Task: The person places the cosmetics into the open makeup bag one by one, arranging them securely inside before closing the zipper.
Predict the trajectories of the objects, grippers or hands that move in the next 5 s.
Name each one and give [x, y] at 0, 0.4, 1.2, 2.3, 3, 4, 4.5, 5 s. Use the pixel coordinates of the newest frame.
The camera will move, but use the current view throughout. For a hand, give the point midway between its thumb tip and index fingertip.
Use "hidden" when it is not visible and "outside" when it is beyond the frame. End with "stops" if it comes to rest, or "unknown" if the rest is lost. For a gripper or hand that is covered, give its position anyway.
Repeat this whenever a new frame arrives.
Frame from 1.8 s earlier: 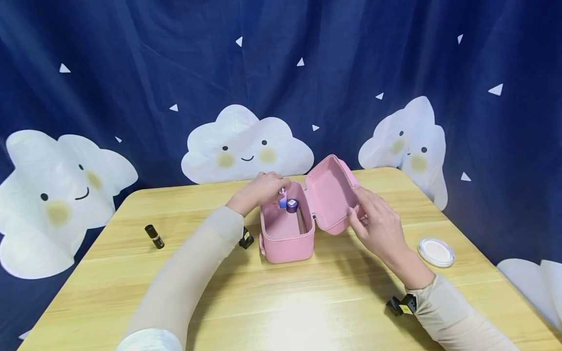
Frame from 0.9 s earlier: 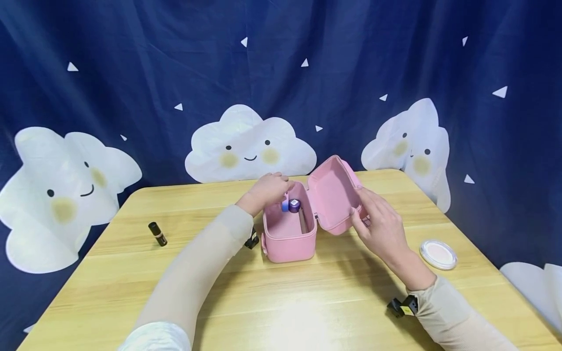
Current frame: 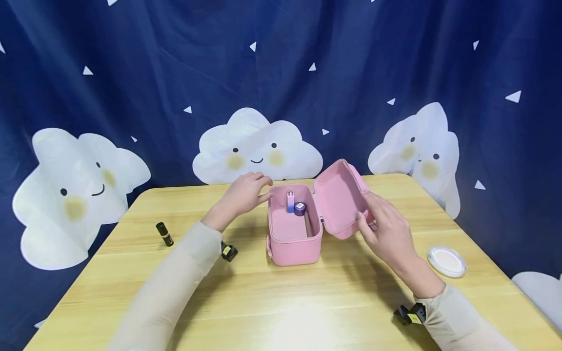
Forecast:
black lipstick tube: [165, 234] [165, 234] [165, 234] [165, 234] [165, 232] [189, 211] [213, 198] [237, 191]
left hand: [270, 190] [227, 192] [169, 207] [160, 225] [161, 227] [186, 204] [212, 192] [238, 184]

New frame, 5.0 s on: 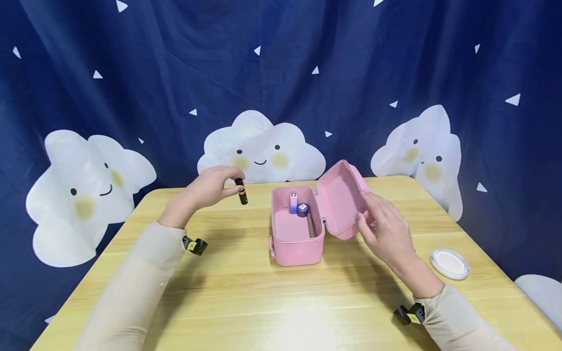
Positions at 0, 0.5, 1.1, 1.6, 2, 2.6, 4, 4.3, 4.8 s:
black lipstick tube: [241, 191] [266, 189] [281, 192] [284, 197] [285, 202] stops
left hand: [242, 184] [267, 182] [283, 186] [286, 194] [287, 199] [287, 197] [283, 194] [278, 196] [273, 207]

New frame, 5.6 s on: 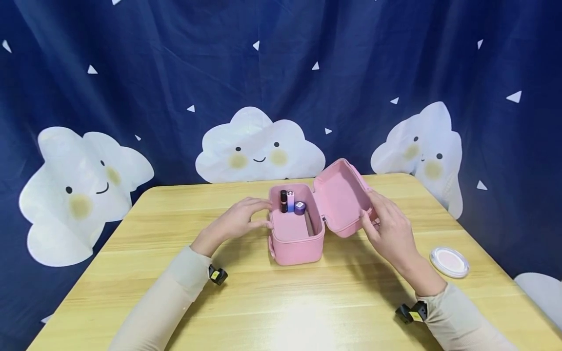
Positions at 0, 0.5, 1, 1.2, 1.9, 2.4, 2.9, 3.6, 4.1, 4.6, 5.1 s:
pink makeup bag: [310, 220] [305, 221] [298, 223] [296, 223] [290, 225] [289, 228] [287, 230] [288, 229] [288, 229] stops
pink and blue lipstick: [291, 202] [281, 205] [270, 210] [268, 213] [257, 226] [256, 232] [254, 239] [263, 245] [280, 249] [298, 249] [302, 249]
black lipstick tube: [284, 202] [274, 205] [263, 212] [261, 215] [251, 226] [252, 236] [253, 247] [267, 250] [288, 252] [307, 250] [311, 250]
left hand: [272, 217] [267, 227] [264, 238] [264, 242] [271, 257] [269, 251] [242, 210] [227, 193] [227, 197] [230, 213] [235, 217]
right hand: [364, 202] [360, 204] [335, 219] [318, 232] [285, 259] [293, 259] [309, 252] [323, 238] [327, 223] [331, 214] [328, 225]

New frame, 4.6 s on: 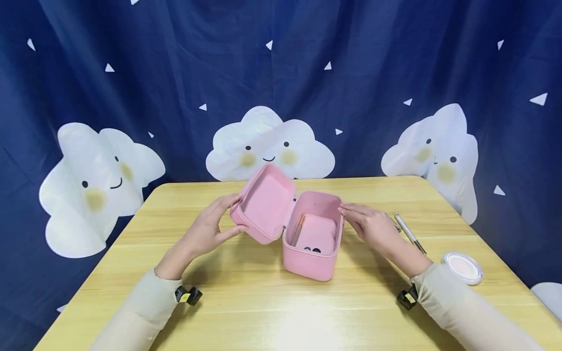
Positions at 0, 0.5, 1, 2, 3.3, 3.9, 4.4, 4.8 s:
pink makeup bag: [301, 229] [302, 229] [305, 228] [312, 225] stops
pink and blue lipstick: [307, 250] [312, 249] [316, 249] [324, 247] stops
black lipstick tube: [316, 251] [320, 251] [325, 249] [333, 247] stops
pair of slim makeup pens: [410, 234] [410, 234] [410, 234] [410, 234] [407, 233] [403, 217] [382, 207] [360, 202]
left hand: [240, 212] [246, 215] [255, 213] [276, 215] stops
right hand: [341, 215] [338, 227] [333, 256] [388, 215] [405, 231] [404, 218] [384, 209] [363, 201]

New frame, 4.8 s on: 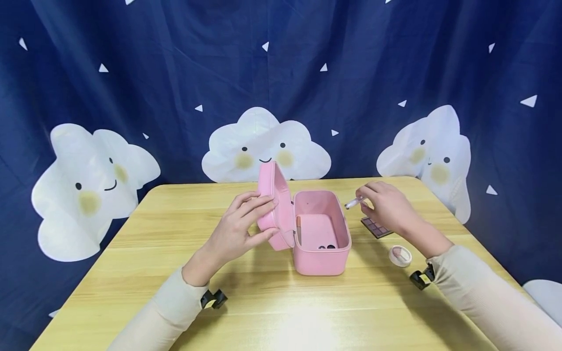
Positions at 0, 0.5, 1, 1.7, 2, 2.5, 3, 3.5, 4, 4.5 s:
pair of slim makeup pens: [357, 202] [332, 202] [313, 212] [304, 225] [304, 230] stops
right hand: [360, 201] [332, 206] [316, 216] [301, 226] [301, 226] [308, 220] [325, 208] [341, 204] [357, 211] [365, 220]

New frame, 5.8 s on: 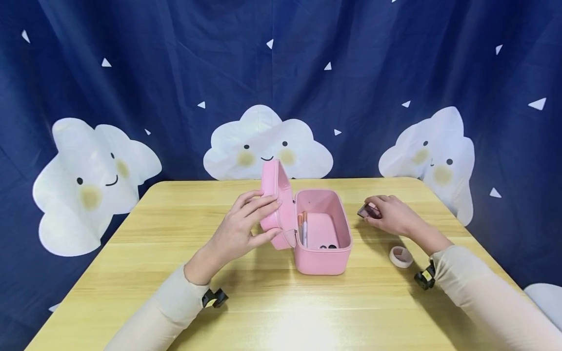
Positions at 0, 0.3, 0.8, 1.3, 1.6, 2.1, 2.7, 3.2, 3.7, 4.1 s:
brown eyeshadow palette: [371, 213] [364, 207] [357, 202] [353, 198] [338, 201] [322, 212] [318, 225] [317, 232] [316, 235] [317, 238]
right hand: [366, 210] [357, 207] [351, 202] [346, 198] [331, 205] [315, 214] [317, 229] [315, 237] [316, 237] [320, 237]

